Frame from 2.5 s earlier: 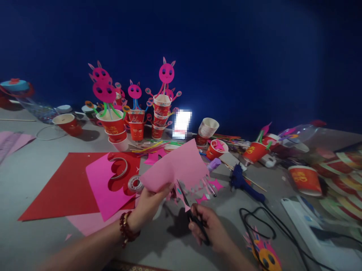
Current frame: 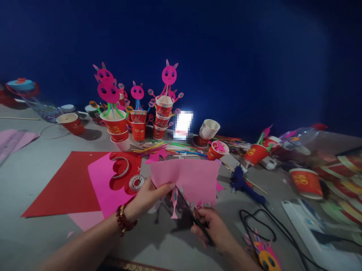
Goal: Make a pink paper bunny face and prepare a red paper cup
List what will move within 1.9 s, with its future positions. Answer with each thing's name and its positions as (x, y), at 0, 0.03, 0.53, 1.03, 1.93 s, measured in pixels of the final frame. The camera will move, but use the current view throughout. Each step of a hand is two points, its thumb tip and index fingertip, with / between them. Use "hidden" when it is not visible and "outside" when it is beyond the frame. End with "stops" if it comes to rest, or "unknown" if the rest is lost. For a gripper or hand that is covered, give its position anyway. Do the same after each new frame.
light pink paper sheet: (186, 178) (186, 178) (178, 170) (174, 164) (164, 165)
black-handled scissors: (193, 215) (193, 215) (194, 215) (197, 216) (182, 209)
left hand: (174, 184)/(170, 185) (174, 184)/(170, 185) (173, 182)/(173, 193) (166, 176)/(166, 179) (165, 180)/(165, 180)
right hand: (183, 229)/(200, 226) (183, 229)/(200, 226) (189, 225)/(200, 223) (196, 235)/(194, 229) (179, 218)/(178, 217)

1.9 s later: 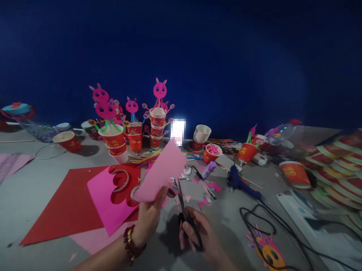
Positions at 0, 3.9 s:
black-handled scissors: (184, 213) (190, 218)
right hand: (182, 222)/(181, 223) (188, 228)/(193, 229)

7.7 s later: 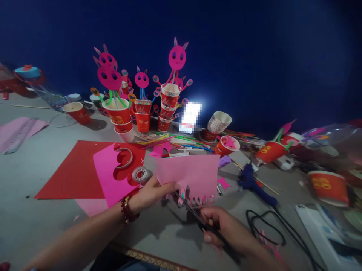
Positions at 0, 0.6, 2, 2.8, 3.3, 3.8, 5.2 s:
light pink paper sheet: (189, 175) (188, 174) (179, 161) (184, 164) stops
black-handled scissors: (201, 219) (200, 219) (198, 209) stops
left hand: (180, 185)/(177, 189) (179, 185)/(176, 190) (176, 176)/(176, 176) (181, 176)/(182, 186) (180, 178)/(182, 187) stops
right hand: (199, 240)/(211, 230) (198, 238)/(210, 230) (201, 233)/(210, 224) (198, 229)/(208, 222) (197, 228)/(208, 222) (201, 232)/(208, 223) (198, 228)/(210, 223)

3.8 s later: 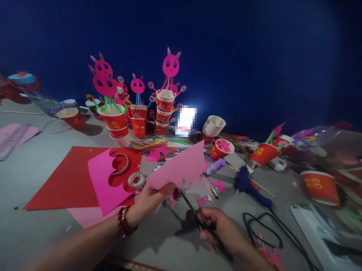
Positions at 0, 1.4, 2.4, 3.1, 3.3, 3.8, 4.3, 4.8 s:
black-handled scissors: (197, 216) (197, 216) (195, 216) (189, 217) (188, 216) (188, 213) stops
left hand: (175, 182)/(178, 191) (174, 183)/(178, 191) (175, 183)/(178, 190) (171, 188)/(174, 194) (171, 188)/(173, 194) (172, 187)/(175, 194) (173, 189)/(177, 192) (174, 189)/(177, 194)
right hand: (198, 238)/(205, 228) (195, 234)/(207, 228) (197, 238)/(200, 228) (191, 241)/(192, 229) (188, 239)/(191, 227) (185, 232)/(190, 225) stops

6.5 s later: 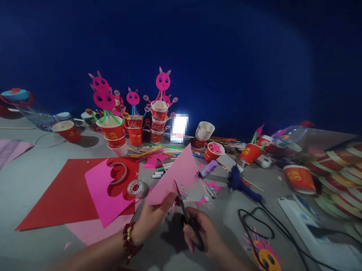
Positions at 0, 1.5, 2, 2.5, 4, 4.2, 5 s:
light pink paper sheet: (175, 177) (183, 184) (177, 183) (173, 165) stops
black-handled scissors: (185, 213) (216, 216) (214, 213) (236, 222) (213, 202) (198, 195) (189, 203)
small pink paper cutout: hidden (188, 214) (187, 216) (168, 196) (190, 214) (185, 207) (177, 196)
left hand: (175, 191)/(177, 194) (185, 206)/(187, 219) (183, 208)/(181, 212) (172, 181)/(173, 184) (197, 219)/(187, 213) (192, 209)/(183, 207) (181, 193)/(175, 196)
right hand: (184, 226)/(186, 224) (200, 222)/(206, 218) (196, 216)/(203, 211) (217, 220)/(221, 216) (195, 211)/(201, 205) (187, 209)/(193, 200) (185, 212)/(188, 210)

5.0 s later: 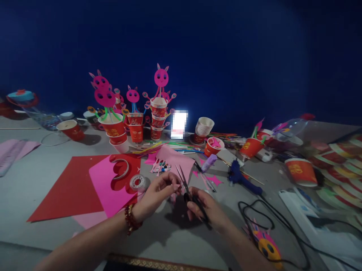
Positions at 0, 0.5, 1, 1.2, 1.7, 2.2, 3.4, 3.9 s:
black-handled scissors: (188, 194) (186, 197) (186, 196) (185, 196) (186, 196) (195, 189) (189, 191) (182, 197)
right hand: (185, 202)/(188, 201) (183, 207)/(188, 206) (181, 207)/(191, 206) (181, 208)/(192, 206) (181, 208)/(193, 206) (184, 199)/(193, 196) (180, 202)/(189, 199) (179, 208)/(185, 207)

